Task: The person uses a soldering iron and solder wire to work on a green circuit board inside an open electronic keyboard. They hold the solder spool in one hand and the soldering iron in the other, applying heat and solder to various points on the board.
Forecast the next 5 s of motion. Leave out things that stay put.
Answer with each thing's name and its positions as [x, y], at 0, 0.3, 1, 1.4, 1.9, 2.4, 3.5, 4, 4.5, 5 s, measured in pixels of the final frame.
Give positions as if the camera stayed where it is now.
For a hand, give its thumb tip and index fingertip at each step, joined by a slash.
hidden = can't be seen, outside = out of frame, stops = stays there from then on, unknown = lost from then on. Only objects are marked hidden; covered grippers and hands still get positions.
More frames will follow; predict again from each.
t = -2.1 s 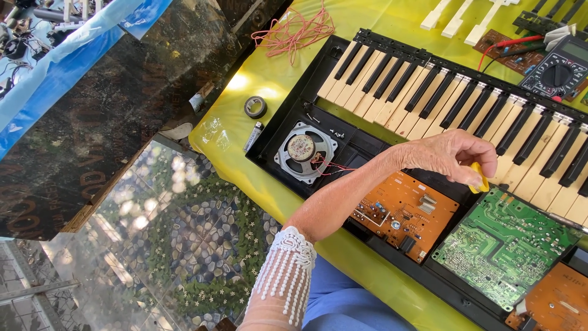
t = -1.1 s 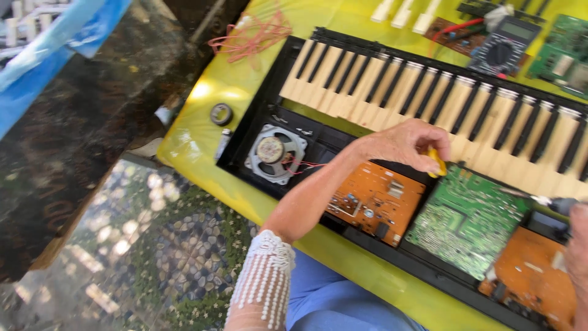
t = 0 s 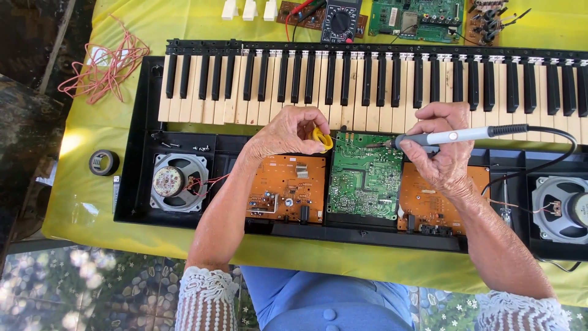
yellow solder wire spool: [322, 140] [318, 138] [310, 137] [304, 136] [297, 135] [299, 134] [301, 139] [306, 137] [309, 140] [310, 141]
grey and white soldering iron: [432, 139] [427, 141] [420, 144] [415, 146] [406, 150] [420, 144] hidden [424, 136] [424, 135] [429, 132]
left hand: [327, 151]/[329, 133] [321, 150]/[324, 133] [313, 150]/[316, 132] [307, 147]/[311, 130] [299, 146]/[303, 130] [306, 148]/[311, 130] [303, 145]/[308, 136] [307, 143]/[311, 135] [309, 146]/[313, 138] [312, 146]/[315, 139]
right hand: [401, 138]/[409, 134] [396, 141]/[405, 136] [391, 145]/[401, 136] [385, 149]/[395, 136] [376, 156]/[385, 140] [393, 146]/[401, 132] unknown

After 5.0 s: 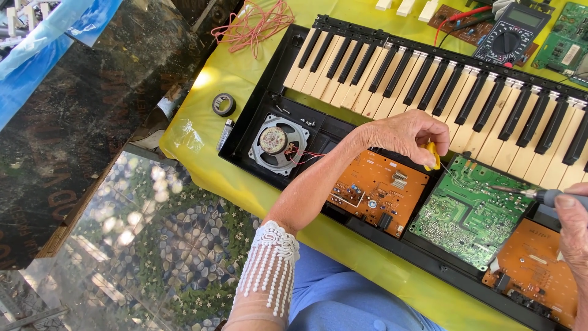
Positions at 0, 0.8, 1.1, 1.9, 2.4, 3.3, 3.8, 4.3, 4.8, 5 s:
yellow solder wire spool: [432, 156] [448, 160] [439, 158] [443, 156] [444, 156] [444, 162] [441, 161] [439, 159] [435, 158] [435, 157]
grey and white soldering iron: [568, 200] outside outside [582, 206] outside outside [576, 208] [570, 209] [562, 207] [559, 205]
left hand: [432, 162]/[438, 156] [432, 162]/[441, 158] [439, 169]/[450, 155] [443, 169]/[451, 154] [445, 171]/[453, 156] [442, 175]/[451, 161] [440, 175]/[449, 160] [439, 173]/[448, 160] [433, 172]/[444, 158] [433, 171]/[443, 157]
right hand: [562, 195]/[565, 195] [572, 197]/[574, 196] [557, 192]/[566, 193] [542, 190]/[554, 189] [556, 190]/[566, 191] [547, 194]/[556, 194] [540, 195]/[549, 193] [533, 195]/[544, 192] [526, 193]/[537, 190] [524, 193]/[536, 188]

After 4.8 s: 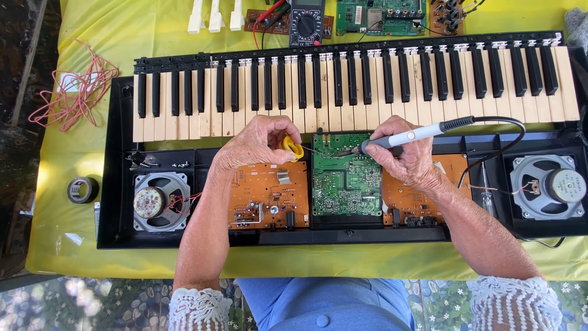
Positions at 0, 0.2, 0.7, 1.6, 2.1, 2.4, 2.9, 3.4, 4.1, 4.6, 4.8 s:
yellow solder wire spool: [292, 148] [291, 147] [291, 144] [283, 143] [280, 141] [279, 140] [275, 140] [273, 141] [286, 137] [294, 138] [297, 142]
grey and white soldering iron: [393, 141] [391, 140] [396, 137] [386, 143] [386, 142] [383, 141] [381, 144] [383, 145] [394, 135] [401, 132] [400, 133]
left hand: [296, 160]/[299, 144] [295, 160]/[298, 144] [295, 156]/[298, 140] [286, 155]/[290, 139] [283, 153]/[287, 137] [283, 151]/[287, 135] [281, 151]/[283, 135] [277, 151]/[281, 136] [291, 146]/[292, 129] [299, 148]/[301, 131] [301, 153]/[304, 136]
right hand: [367, 142]/[373, 136] [366, 142]/[372, 135] [370, 140]/[374, 133] [360, 147]/[365, 138] [359, 147]/[365, 135] [359, 146]/[365, 133] [356, 149]/[361, 136] [359, 148]/[365, 135] [367, 135]/[375, 127] [375, 132]/[382, 127] [375, 132]/[381, 129]

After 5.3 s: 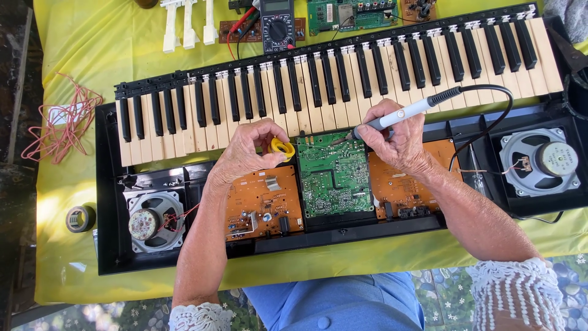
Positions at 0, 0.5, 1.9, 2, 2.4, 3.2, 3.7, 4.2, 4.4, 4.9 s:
yellow solder wire spool: [283, 149] [287, 150] [288, 149] [289, 149] [289, 153] [293, 156] stops
grey and white soldering iron: [384, 121] [385, 122] [393, 112] [395, 111] [388, 118] [383, 123] [377, 129] stops
left hand: [288, 159]/[288, 142] [293, 162]/[293, 145] [294, 159]/[293, 143] [294, 159]/[293, 142] [295, 165]/[295, 148] [299, 168]/[300, 152] stops
right hand: [360, 123]/[366, 121] [363, 123]/[369, 121] [372, 110]/[379, 112] [373, 109]/[380, 112] [365, 122]/[372, 122] [362, 129]/[367, 129] [357, 134]/[362, 133] [362, 131]/[365, 130] [359, 131]/[364, 131] [357, 135]/[363, 134]

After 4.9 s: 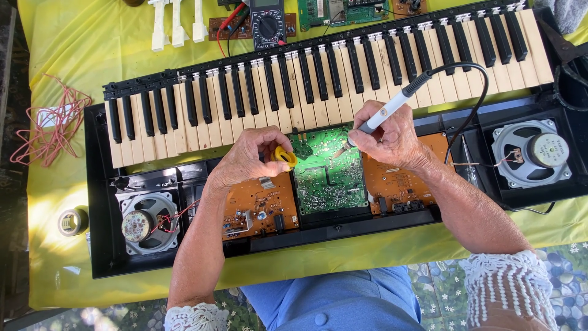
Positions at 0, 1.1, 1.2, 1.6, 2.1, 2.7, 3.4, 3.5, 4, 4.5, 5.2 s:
yellow solder wire spool: [285, 157] [289, 161] [289, 161] [290, 160] [289, 160] [289, 161] [291, 160] [291, 159] [293, 157] [297, 159] [296, 163]
left hand: [289, 169]/[291, 153] [293, 173]/[295, 157] [294, 174]/[296, 157] [294, 171]/[296, 155] [293, 172]/[295, 156] [294, 173]/[295, 157] [296, 170]/[298, 154] [296, 169]/[298, 153] [298, 169]/[298, 152] [303, 170]/[303, 153] [302, 173]/[303, 157]

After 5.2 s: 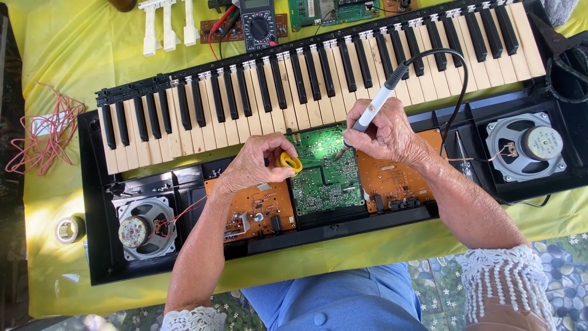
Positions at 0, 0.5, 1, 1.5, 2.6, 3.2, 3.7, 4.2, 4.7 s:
yellow solder wire spool: [290, 164] [289, 163] [286, 162] [266, 155] [249, 144] [247, 159] stops
grey and white soldering iron: [363, 121] [361, 123] [358, 126] [371, 101] [371, 102] [346, 117] [341, 105] [332, 120] [333, 119]
left hand: [296, 174]/[297, 158] [294, 175]/[294, 158] [289, 173]/[290, 158] [276, 161]/[279, 149] [255, 152]/[248, 150] [256, 169]/[249, 160] [256, 171]/[247, 164] stops
right hand: [345, 130]/[347, 128] [344, 133]/[347, 131] [339, 132]/[345, 131] [359, 106]/[356, 101] [358, 111]/[351, 102] [311, 126]/[324, 114] [311, 120]/[320, 112] [305, 132]/[312, 121] [305, 132]/[313, 120]

